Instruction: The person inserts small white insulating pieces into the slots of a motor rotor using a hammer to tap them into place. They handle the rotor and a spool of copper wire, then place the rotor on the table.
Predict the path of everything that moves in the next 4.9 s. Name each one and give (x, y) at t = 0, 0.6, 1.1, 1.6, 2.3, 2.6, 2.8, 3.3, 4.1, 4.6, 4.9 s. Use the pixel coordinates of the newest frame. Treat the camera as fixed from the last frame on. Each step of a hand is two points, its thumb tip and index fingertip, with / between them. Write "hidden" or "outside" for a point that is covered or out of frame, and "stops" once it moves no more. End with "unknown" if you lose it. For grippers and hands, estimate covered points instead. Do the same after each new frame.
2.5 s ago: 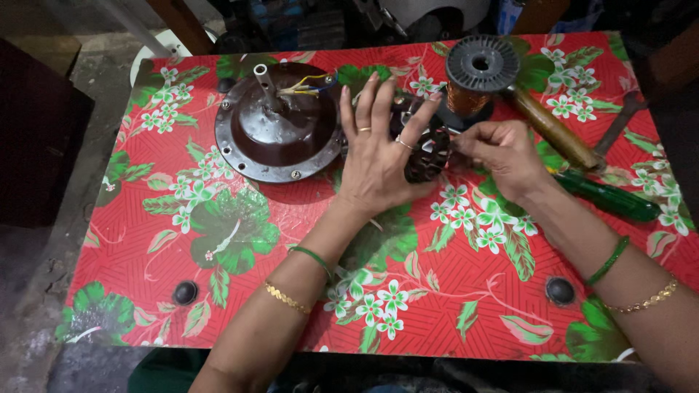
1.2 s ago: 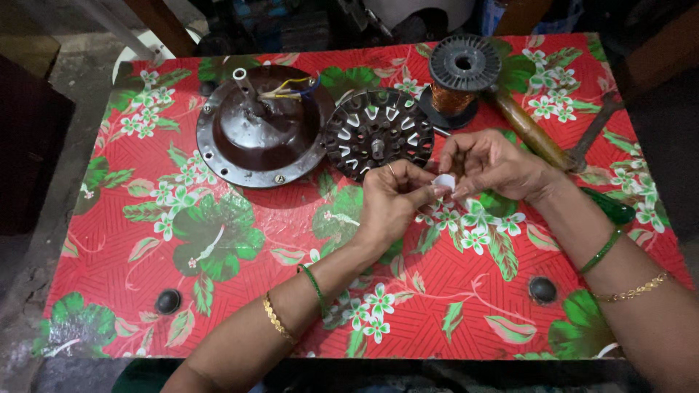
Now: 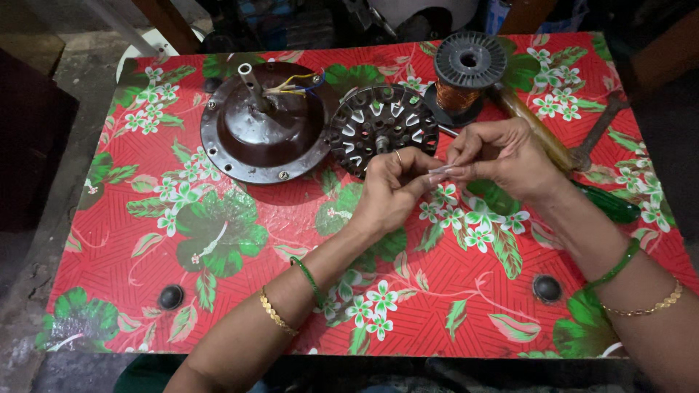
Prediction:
small white insulating paper piece: (439, 172) (442, 173) (447, 169) (449, 170) (442, 174) (445, 176) (454, 182) (448, 173) (441, 176) (439, 172) (440, 178)
left hand: (439, 174)/(442, 171) (435, 179)/(439, 173) (438, 174)/(436, 158) (434, 176)/(438, 170) (435, 175)/(437, 171) (446, 174)/(449, 192) (449, 184)/(452, 193) (445, 182)/(439, 182) (441, 179)/(441, 182) (440, 179)/(440, 176) (442, 185)/(439, 185)
right hand: (455, 176)/(466, 167) (461, 176)/(454, 165) (465, 169)/(467, 162) (463, 174)/(456, 164) (464, 172)/(461, 167) (468, 184)/(459, 179) (467, 184)/(461, 181) (454, 181)/(449, 180) (458, 174)/(456, 178) (449, 166)/(450, 166) (442, 171)/(452, 179)

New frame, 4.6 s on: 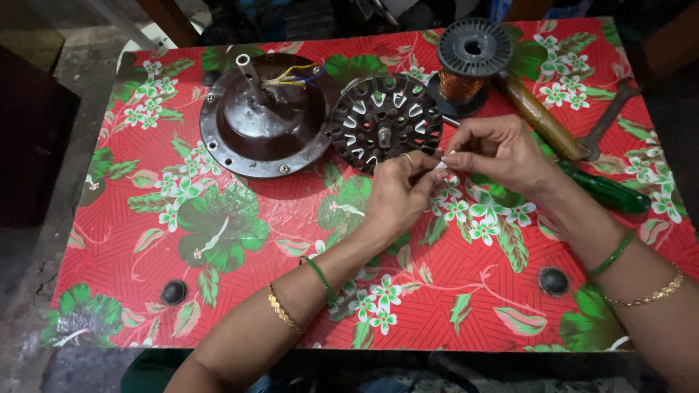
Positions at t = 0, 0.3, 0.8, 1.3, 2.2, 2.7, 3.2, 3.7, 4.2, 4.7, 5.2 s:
small white insulating paper piece: (441, 166) (443, 172) (448, 166) (446, 169) (450, 170) (450, 172) (451, 169) (452, 172) (438, 172) (435, 181) (430, 189)
left hand: (443, 173)/(442, 170) (445, 179)/(442, 179) (447, 180)/(441, 184) (445, 178)/(444, 180) (454, 190)/(446, 190) (453, 193)/(445, 193) (459, 187)/(441, 179) (453, 179)/(453, 168) (437, 175)/(435, 174) (424, 175)/(426, 176) (423, 179)/(426, 178)
right hand: (451, 160)/(453, 160) (445, 165)/(455, 173) (446, 169)/(450, 172) (451, 175)/(449, 169) (461, 174)/(449, 157) (460, 175)/(450, 160) (461, 178)/(457, 169) (462, 181)/(459, 173) (448, 180)/(446, 175) (440, 177)/(441, 172) (440, 182)/(439, 175)

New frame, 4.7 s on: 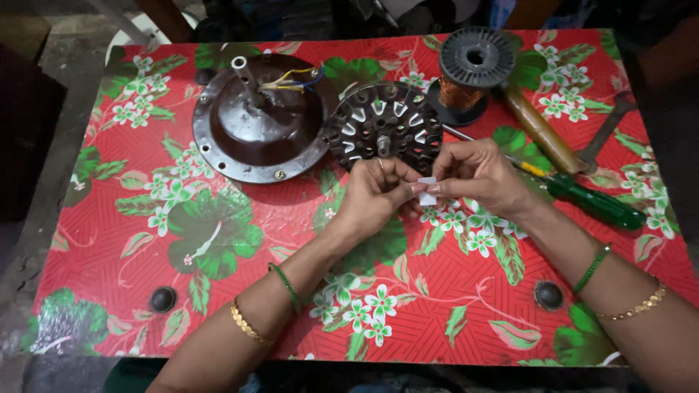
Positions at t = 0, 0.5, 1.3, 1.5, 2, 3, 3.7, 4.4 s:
small white insulating paper piece: (427, 191) (421, 199) (417, 197) (417, 193) (413, 197) (431, 193) (424, 198) (418, 196)
left hand: (416, 185)/(418, 186) (415, 189)/(418, 187) (413, 177)/(415, 184) (412, 176)/(414, 183) (413, 177)/(413, 187) (421, 195)/(425, 191) (416, 199)/(419, 193) (422, 189)/(416, 192)
right hand: (431, 187)/(433, 182) (431, 192)/(430, 185) (426, 195)/(430, 190) (431, 195)/(429, 184) (429, 196)/(431, 189) (449, 194)/(439, 192) (436, 200)/(432, 197) (426, 196)/(425, 195)

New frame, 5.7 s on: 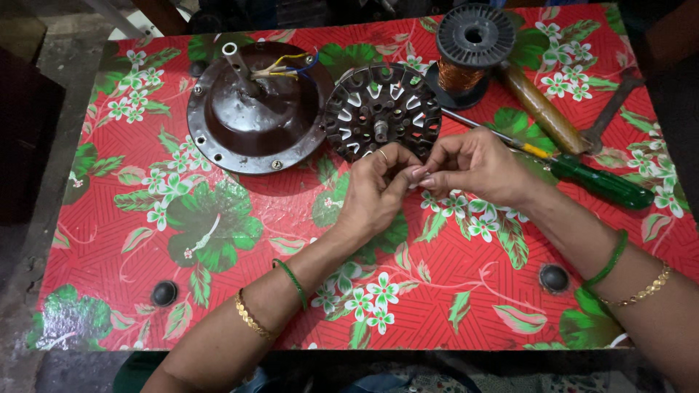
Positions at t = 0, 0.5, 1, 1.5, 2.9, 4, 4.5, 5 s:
small white insulating paper piece: (421, 179) (421, 179) (420, 182) (436, 173) stops
left hand: (417, 170)/(417, 170) (416, 170)/(413, 172) (421, 170)/(415, 169) (434, 177)/(438, 164) (425, 180)/(426, 178) (430, 174)/(431, 180) (423, 174)/(425, 180) (423, 172)/(421, 179)
right hand: (429, 183)/(427, 178) (429, 183)/(430, 181) (428, 180)/(438, 181) (453, 189)/(453, 181) (444, 179)/(436, 174) (439, 176)/(436, 173) (443, 175)/(435, 169) (455, 187)/(434, 168)

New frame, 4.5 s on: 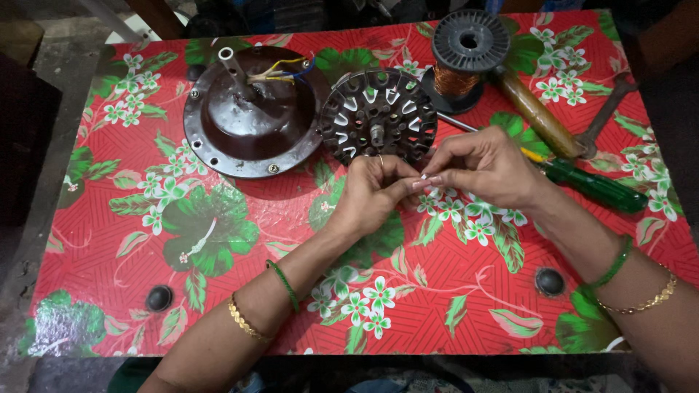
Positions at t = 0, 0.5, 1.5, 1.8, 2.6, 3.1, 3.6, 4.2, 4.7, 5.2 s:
small white insulating paper piece: (424, 178) (428, 182) (424, 174) hidden hidden hidden (420, 194) (413, 191) stops
hammer with wooden handle: (530, 110) (530, 110) (530, 110) (530, 110) (540, 98) (619, 117) (511, 165) (497, 170) (490, 175) (500, 170)
left hand: (418, 179)/(420, 184) (418, 177)/(416, 184) (419, 178)/(410, 187) (418, 201)/(409, 202) (418, 206)/(419, 199) (408, 216)/(408, 209) (424, 239)/(414, 205) (436, 241)/(417, 220) stops
right hand: (438, 180)/(429, 174) (449, 191)/(428, 173) (430, 180)/(439, 186) (460, 152)/(467, 153) (524, 96)/(539, 78) (606, 130)/(609, 100) (506, 179)/(508, 174) (487, 193)/(502, 170) (485, 197)/(493, 170) (481, 190)/(490, 162)

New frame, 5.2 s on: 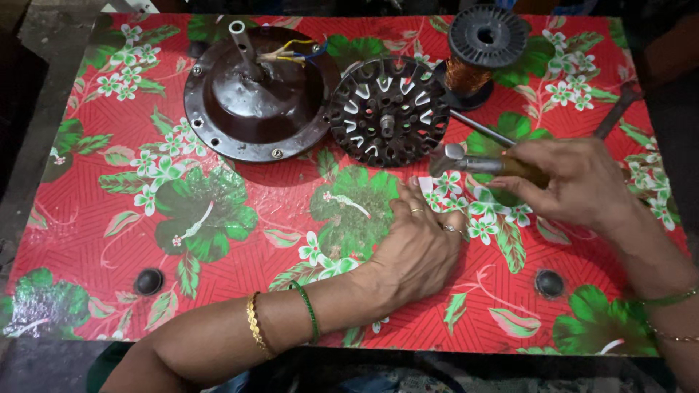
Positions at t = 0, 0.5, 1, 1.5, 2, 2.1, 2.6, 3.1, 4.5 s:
right hand: (491, 190)/(501, 162) (494, 201)/(501, 170) (504, 199)/(512, 168) (498, 199)/(501, 164) (495, 194)/(506, 164) (500, 190)/(510, 157) (496, 193)/(513, 166) (496, 203)/(509, 174) (501, 206)/(508, 174)

